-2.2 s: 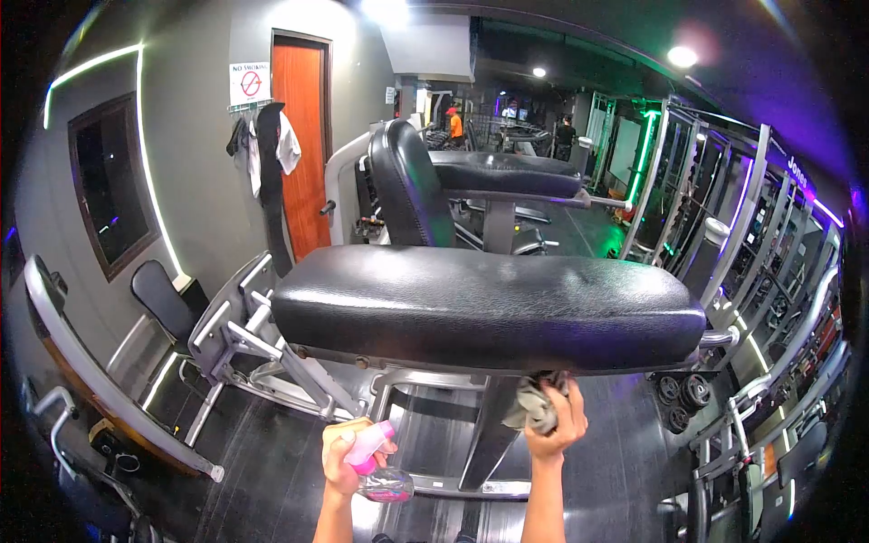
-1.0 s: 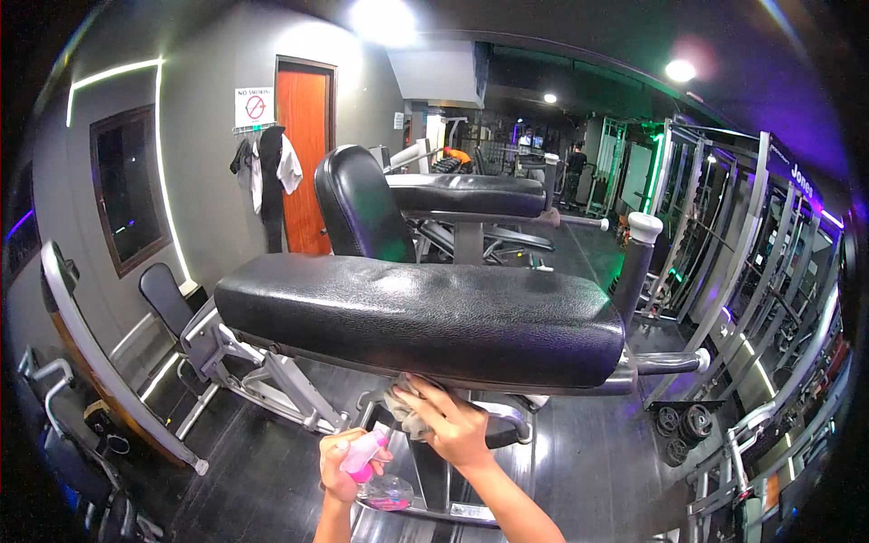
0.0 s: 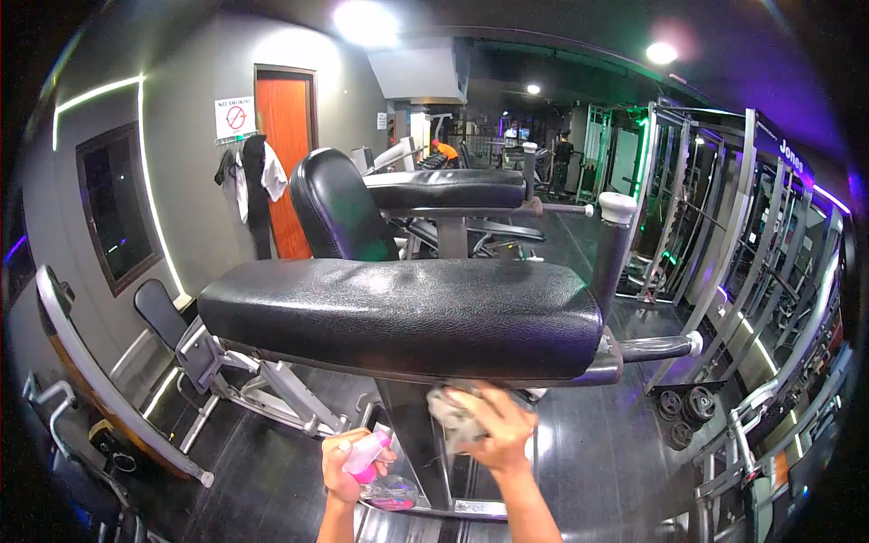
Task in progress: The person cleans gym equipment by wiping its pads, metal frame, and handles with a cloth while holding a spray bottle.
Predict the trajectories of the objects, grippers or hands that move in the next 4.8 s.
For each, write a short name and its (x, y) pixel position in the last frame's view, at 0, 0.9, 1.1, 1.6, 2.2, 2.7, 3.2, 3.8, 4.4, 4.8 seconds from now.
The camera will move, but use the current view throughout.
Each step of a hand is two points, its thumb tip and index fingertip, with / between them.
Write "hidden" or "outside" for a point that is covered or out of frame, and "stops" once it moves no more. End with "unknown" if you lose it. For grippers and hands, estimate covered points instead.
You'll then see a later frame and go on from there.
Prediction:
clear spray bottle with pink nozzle: (379, 478) (418, 475) (430, 476) (445, 476) (429, 472) (389, 451) (364, 462) (342, 486) (352, 495) (365, 506)
grey-beige cleaning cloth: (455, 418) (562, 416) (591, 400) (552, 424) (499, 425) (479, 445) (404, 408) (372, 408) (384, 429) (423, 459)
left hand: (342, 445)/(384, 450) (380, 439)/(419, 449) (395, 440)/(433, 451) (414, 438)/(448, 451) (394, 435)/(433, 446) (369, 416)/(396, 426) (333, 430)/(366, 435) (317, 449)/(346, 455) (325, 466)/(355, 469) (331, 476)/(377, 484)
right hand: (455, 422)/(454, 393) (537, 410)/(560, 390) (579, 396)/(602, 372) (552, 414)/(573, 397) (502, 413)/(521, 397) (493, 436)/(483, 412) (416, 427)/(407, 404) (383, 415)/(375, 393) (399, 444)/(385, 427) (437, 470)/(428, 456)

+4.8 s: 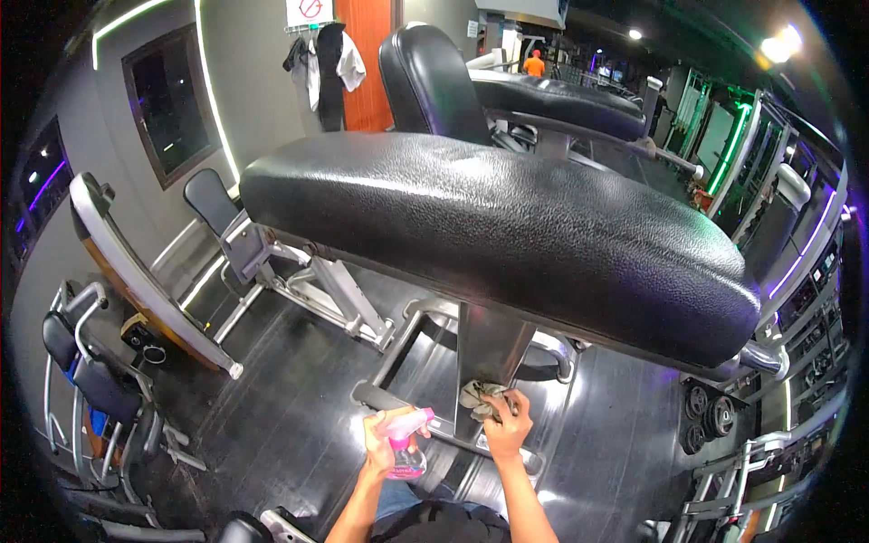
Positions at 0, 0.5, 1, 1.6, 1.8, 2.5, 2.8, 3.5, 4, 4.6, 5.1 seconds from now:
clear spray bottle with pink nozzle: (405, 448) (414, 456) (409, 461) (400, 464) (392, 467) (374, 461) (359, 466) (378, 469) (394, 475) (399, 484) (386, 484)
grey-beige cleaning cloth: (479, 399) (512, 363) (482, 417) (467, 396) (457, 420) (440, 367) (438, 410) (451, 399) (465, 437) (469, 436) (463, 442)
left hand: (374, 409)/(424, 423) (409, 422)/(433, 437) (403, 429)/(428, 442) (392, 434)/(420, 448) (381, 434)/(410, 447) (361, 429)/(388, 442) (341, 436)/(371, 449) (366, 437)/(392, 449) (383, 439)/(408, 456) (392, 450)/(413, 468) (382, 455)/(404, 460)
right hand: (490, 415)/(486, 398) (520, 374)/(529, 354) (486, 427)/(502, 407) (476, 408)/(473, 395) (471, 433)/(460, 415) (452, 397)/(448, 382) (447, 410)/(448, 404) (467, 427)/(465, 421) (488, 444)/(487, 425) (468, 440)/(476, 429) (493, 435)/(485, 419)

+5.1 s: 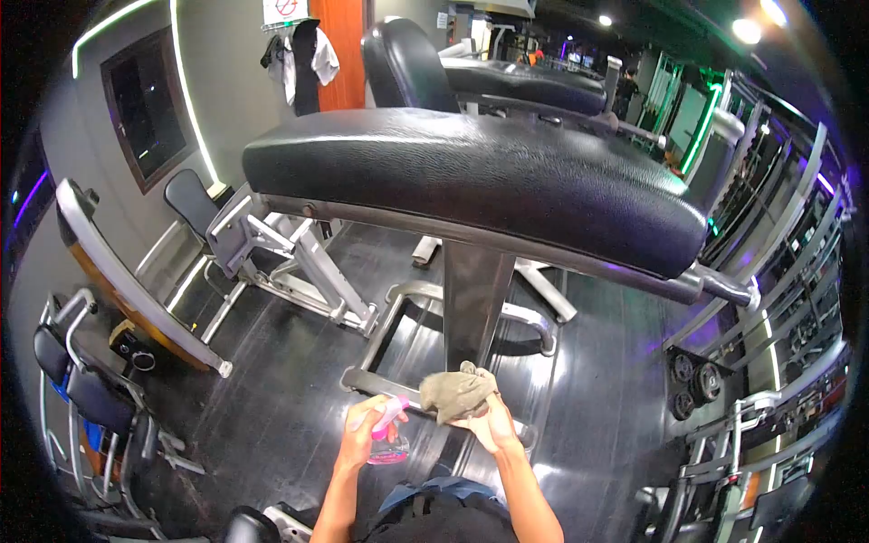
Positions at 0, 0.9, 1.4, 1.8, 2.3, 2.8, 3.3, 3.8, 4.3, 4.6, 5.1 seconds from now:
clear spray bottle with pink nozzle: (387, 436) (434, 444) (369, 406) (209, 247) (222, 193) (210, 187) (241, 188) (247, 190) (255, 200) (256, 179) (260, 161)
grey-beige cleaning cloth: (456, 394) (493, 372) (457, 308) (305, 231) (329, 48) (350, 104) (312, 115) (343, 106) (291, 134) (370, 109) (387, 113)
left hand: (381, 404)/(402, 411) (422, 403)/(441, 401) (294, 322)/(349, 331) (209, 142)/(237, 163) (243, 100)/(263, 120) (240, 109)/(255, 119) (226, 152)/(260, 165) (223, 154)/(264, 170) (221, 166)/(263, 170) (239, 125)/(285, 153) (300, 113)/(297, 129)
right hand: (484, 384)/(474, 370) (513, 320)/(464, 322) (449, 285)/(400, 259) (280, 221)/(276, 200) (263, 54)/(299, 52) (322, 98)/(331, 91) (305, 116)/(279, 114) (335, 112)/(303, 108) (299, 135)/(277, 129) (369, 119)/(339, 110) (362, 109)/(348, 102)

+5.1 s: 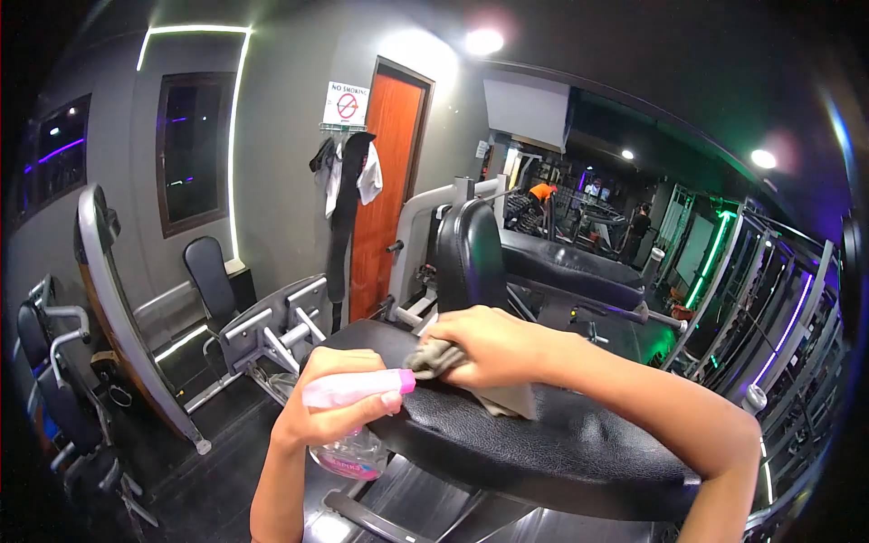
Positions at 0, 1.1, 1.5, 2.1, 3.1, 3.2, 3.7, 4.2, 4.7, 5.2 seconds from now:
clear spray bottle with pink nozzle: (348, 437) (350, 427) (345, 427) (343, 431) (502, 490) (501, 488) (499, 494) (499, 494) (502, 495) (551, 514)
grey-beige cleaning cloth: (472, 380) (525, 392) (461, 405) (471, 409) (579, 423) (606, 429) (571, 410) (619, 442) (642, 466) (622, 435)
left hand: (397, 398)/(386, 401) (392, 394)/(396, 398) (387, 389)/(395, 396) (369, 381)/(389, 395) (546, 444)/(542, 443) (528, 442)/(532, 442) (510, 460)/(517, 448) (516, 459)/(516, 450) (509, 458)/(514, 448) (583, 469)/(574, 463)
right hand: (447, 371)/(430, 348) (509, 401)/(491, 372) (462, 422)/(434, 389) (466, 422)/(441, 386) (555, 405)/(528, 380) (590, 411)/(561, 391) (557, 388)/(537, 372) (614, 424)/(588, 409) (658, 469)/(636, 458) (611, 424)/(591, 405)

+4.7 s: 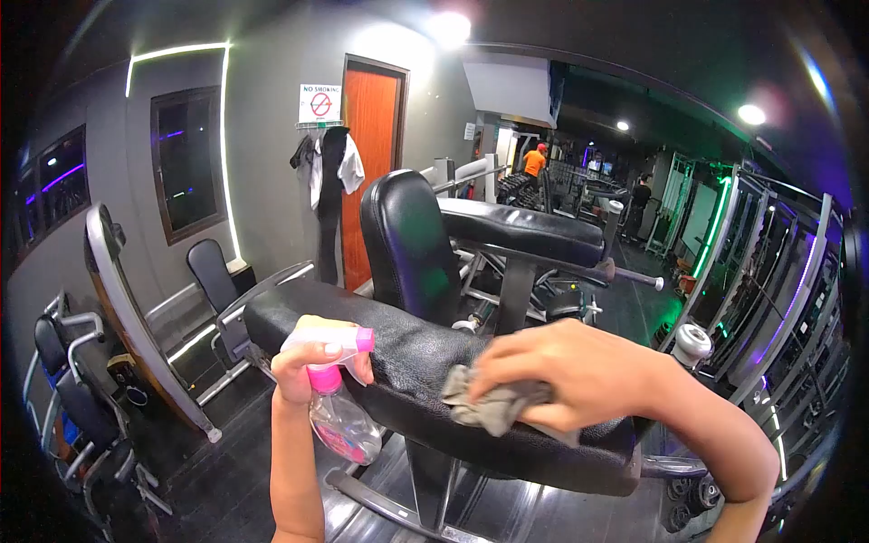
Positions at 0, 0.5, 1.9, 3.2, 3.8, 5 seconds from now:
clear spray bottle with pink nozzle: (337, 400) (373, 427) (425, 446) (411, 442) (460, 493) outside
grey-beige cleaning cloth: (494, 403) (505, 375) (582, 427) (604, 434) (626, 450) (632, 478)
left hand: (327, 356)/(363, 365) (393, 380)/(413, 385) (426, 400)/(450, 404) (420, 384)/(444, 389) (480, 453)/(478, 442) outside
right hand: (522, 413)/(483, 391) (487, 361)/(459, 337) (570, 418)/(550, 396) (595, 395)/(599, 365) (624, 460)/(617, 424) (634, 461)/(624, 471)

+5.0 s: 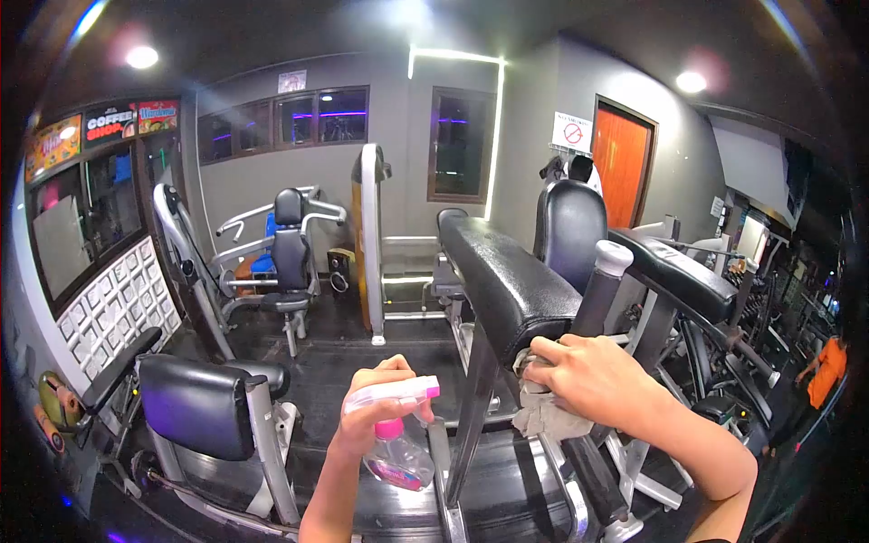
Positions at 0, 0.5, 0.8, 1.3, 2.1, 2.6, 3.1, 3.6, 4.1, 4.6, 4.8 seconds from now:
clear spray bottle with pink nozzle: (395, 441) (481, 492) (531, 480) (555, 467) (544, 458) (520, 453) (507, 455) (486, 468) (467, 461) (447, 473) (448, 474)
grey-beige cleaning cloth: (543, 403) (645, 359) (586, 379) (620, 328) (606, 404) (613, 327) (625, 408) (613, 426) (565, 420) (582, 433) (532, 395)
left hand: (408, 412)/(426, 410) (492, 450)/(493, 449) (537, 427)/(528, 428) (567, 418)/(545, 418) (549, 411)/(537, 411) (533, 413)/(534, 413) (519, 415)/(524, 419) (498, 439)/(509, 438) (464, 435)/(480, 431) (445, 448)/(462, 444) (446, 450)/(464, 446)
right hand: (558, 391)/(536, 372) (638, 360)/(633, 332) (587, 385)/(585, 366) (613, 321)/(618, 294) (579, 376)/(577, 372) (612, 292)/(626, 260) (625, 412)/(603, 398) (612, 410)/(594, 389) (542, 406)/(545, 381) (531, 416)/(524, 391) (523, 436)/(530, 423)

